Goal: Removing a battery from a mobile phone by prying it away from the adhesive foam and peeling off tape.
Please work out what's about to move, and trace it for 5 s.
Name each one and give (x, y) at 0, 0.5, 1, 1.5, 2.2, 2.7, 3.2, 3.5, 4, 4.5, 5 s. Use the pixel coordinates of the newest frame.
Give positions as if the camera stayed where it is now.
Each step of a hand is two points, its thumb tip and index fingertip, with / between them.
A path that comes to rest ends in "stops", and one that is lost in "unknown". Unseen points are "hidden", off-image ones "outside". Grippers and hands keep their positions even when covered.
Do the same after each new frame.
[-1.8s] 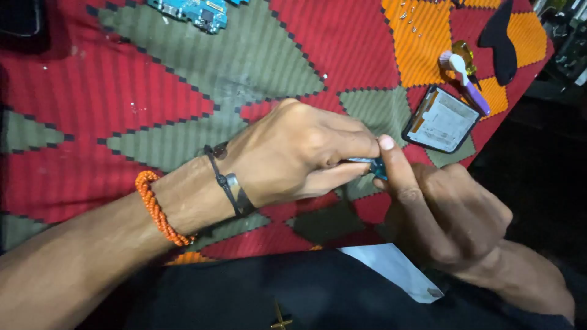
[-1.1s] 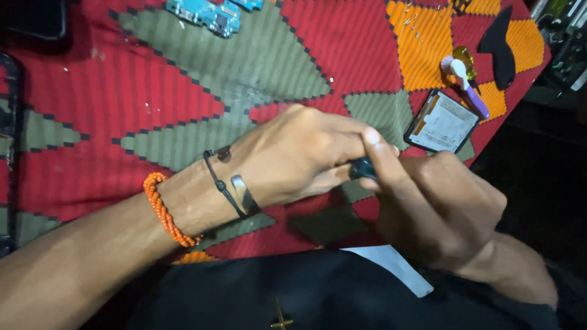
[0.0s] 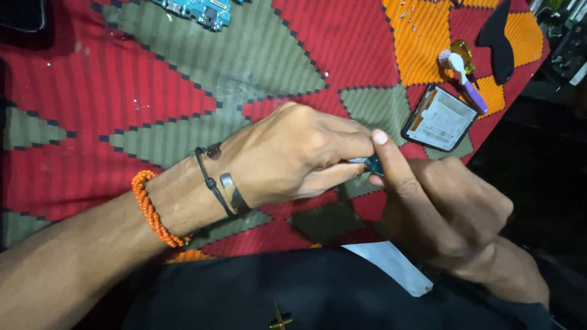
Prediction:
silver phone battery: (356, 161) (357, 158) (358, 159) (353, 160) (362, 161) (369, 162) (369, 158) (369, 159) (375, 161) (380, 162) (378, 170)
blue-handled screwdriver: (375, 165) (382, 167) (373, 165) (363, 161) (365, 161) (446, 187) outside (574, 220) (495, 207) (423, 196) (464, 205)
left hand: (361, 168)/(362, 166) (358, 165)/(354, 164) (360, 169)/(361, 163) (347, 163)/(331, 164) (351, 164)/(325, 166) (370, 173)/(395, 158) (377, 175)/(398, 155) (377, 177)/(399, 156) (381, 178)/(397, 159) (378, 176)/(398, 161) (376, 179)/(395, 171)
right hand: (381, 177)/(375, 136) (381, 179)/(377, 132) (374, 176)/(372, 135) (381, 163)/(367, 130) (368, 169)/(367, 127) (452, 203)/(446, 169) (531, 268)/outside (579, 263)/(558, 215) (514, 259)/(502, 234) outside/(537, 259) (540, 298)/(526, 272)

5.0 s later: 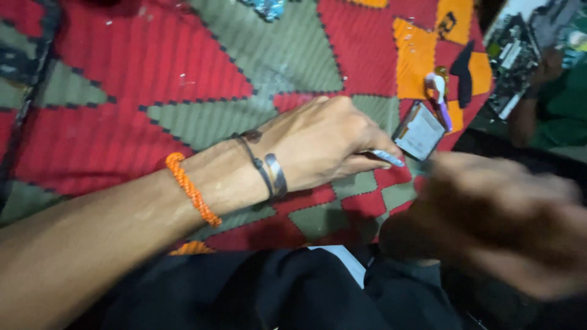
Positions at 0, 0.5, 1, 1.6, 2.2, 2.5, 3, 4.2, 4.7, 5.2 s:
silver phone battery: (381, 156) (402, 159) (378, 155) (369, 142) (371, 146) (360, 154) (366, 145) (360, 130) (355, 131) (355, 132)
blue-handled screwdriver: (456, 184) (483, 194) (507, 184) (472, 172) (465, 142) (442, 154) (394, 154) (384, 130) stops
left hand: (379, 164)/(395, 157) (353, 148)/(398, 151) (357, 152)/(363, 154) (362, 151)/(360, 150) (365, 138)/(376, 132) (344, 170)/(376, 107) (343, 137)/(386, 99) (369, 160)/(371, 125) (366, 153)/(369, 130) (364, 155)/(368, 133)
right hand: (548, 226)/(515, 227) outside/(548, 259) (566, 198)/(530, 195) (544, 174)/(470, 200) (529, 137)/(469, 162) (491, 154)/(451, 145) (400, 164)/(402, 142) (387, 134)/(384, 126) (377, 136)/(382, 120) (379, 132)/(382, 126)

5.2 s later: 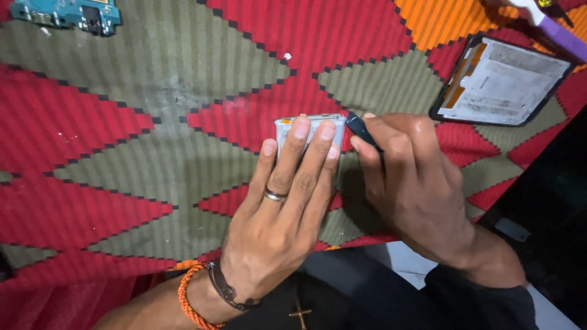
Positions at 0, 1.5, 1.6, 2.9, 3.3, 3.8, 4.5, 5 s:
blue-handled screwdriver: (365, 133) (350, 134) (348, 142) (357, 176) (344, 187) (348, 185) (368, 215) (347, 194)
right hand: (357, 139)/(368, 125) (353, 150)/(358, 129) (352, 153)/(356, 134) (353, 183)/(359, 173) (350, 194)/(350, 180) (347, 193)/(352, 183) (345, 212)/(350, 199) (350, 200)/(352, 188)

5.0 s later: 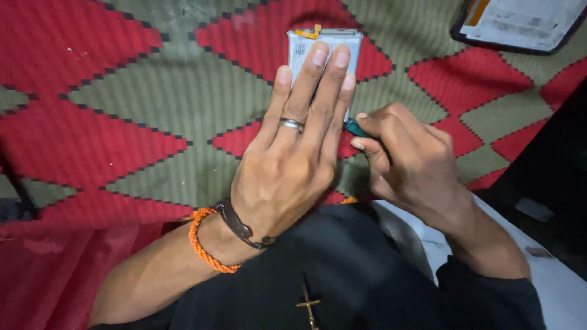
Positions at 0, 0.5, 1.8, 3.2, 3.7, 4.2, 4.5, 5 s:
silver phone battery: (321, 75) (319, 78) (345, 122) (329, 111) (334, 108) (334, 116) (338, 120) (339, 112)
blue-handled screwdriver: (360, 130) (391, 145) (418, 115) (399, 128) (399, 126) (397, 129) (382, 173) (380, 192)
left hand: (328, 121)/(349, 70) (322, 122)/(349, 77) (334, 146)/(326, 105) (316, 132)/(312, 83) (306, 125)/(325, 94) (323, 136)/(334, 74) (319, 111)/(324, 84) (317, 111)/(327, 75)
right hand: (363, 135)/(364, 126) (376, 145)/(380, 131) (377, 118)/(390, 100) (367, 129)/(369, 117) (352, 134)/(376, 115) (351, 147)/(383, 112) (333, 186)/(348, 158) (332, 197)/(340, 181)

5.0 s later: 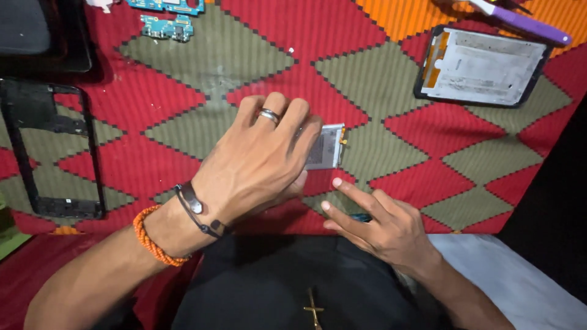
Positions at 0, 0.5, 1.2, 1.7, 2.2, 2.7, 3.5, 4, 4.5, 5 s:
silver phone battery: (316, 147) (305, 80) (300, 79) (313, 87) (318, 87) (305, 79) (283, 70) (293, 73) (302, 76) (290, 68)
blue-handled screwdriver: (361, 217) (375, 210) (312, 31) (304, 40) (302, 39) (277, 43) (289, 46) (307, 41) (328, 36) (288, 37)
left hand: (301, 145)/(306, 120) (291, 104)/(317, 75) (322, 135)/(302, 77) (327, 141)/(312, 87) (326, 142)/(314, 84) (312, 129)/(306, 81) (277, 121)/(290, 74) (288, 132)/(298, 100) (308, 131)/(305, 81) (289, 104)/(295, 72)
right hand: (323, 222)/(325, 204) (344, 222)/(334, 200) (313, 37)/(307, 14) (317, 42)/(304, 37) (322, 17)/(307, 29) (290, 18)/(286, 35) (318, 13)/(293, 33) (242, 59)/(266, 68) (326, 39)/(326, 17) (295, 38)/(287, 19)

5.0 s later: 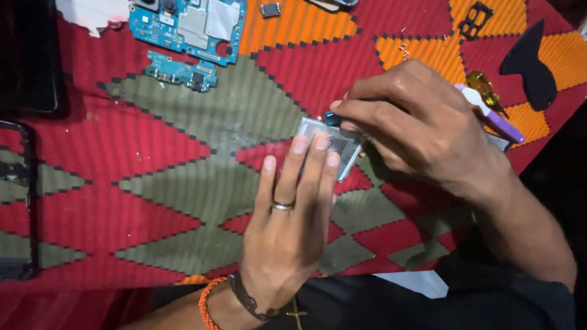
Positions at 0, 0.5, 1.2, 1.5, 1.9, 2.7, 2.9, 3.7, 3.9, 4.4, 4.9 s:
silver phone battery: (328, 149) (334, 150) (333, 150) (336, 151) (344, 157) (381, 205) (372, 212) (379, 236) (366, 239) (355, 229) (348, 227)
blue-handled screwdriver: (335, 120) (342, 122) (370, 133) (374, 135) (419, 153) (427, 214) (425, 232) (448, 222) (477, 214) (429, 196) (424, 206)
left hand: (323, 188)/(332, 154) (330, 190)/(336, 154) (329, 185)/(339, 153) (329, 185)/(340, 154) (337, 190)/(350, 162) (381, 205)/(387, 197) (402, 238)/(406, 217) (393, 241)/(401, 227) (387, 248)/(385, 213) (377, 234)/(371, 199) (349, 216)/(372, 207)
right hand: (342, 124)/(339, 102) (357, 118)/(359, 114) (382, 126)/(382, 126) (391, 125)/(387, 133) (415, 147)/(415, 140) (395, 211)/(402, 186) (384, 223)/(403, 213) (447, 213)/(468, 200) (461, 225)/(469, 183) (413, 210)/(404, 192) (402, 220)/(392, 206)

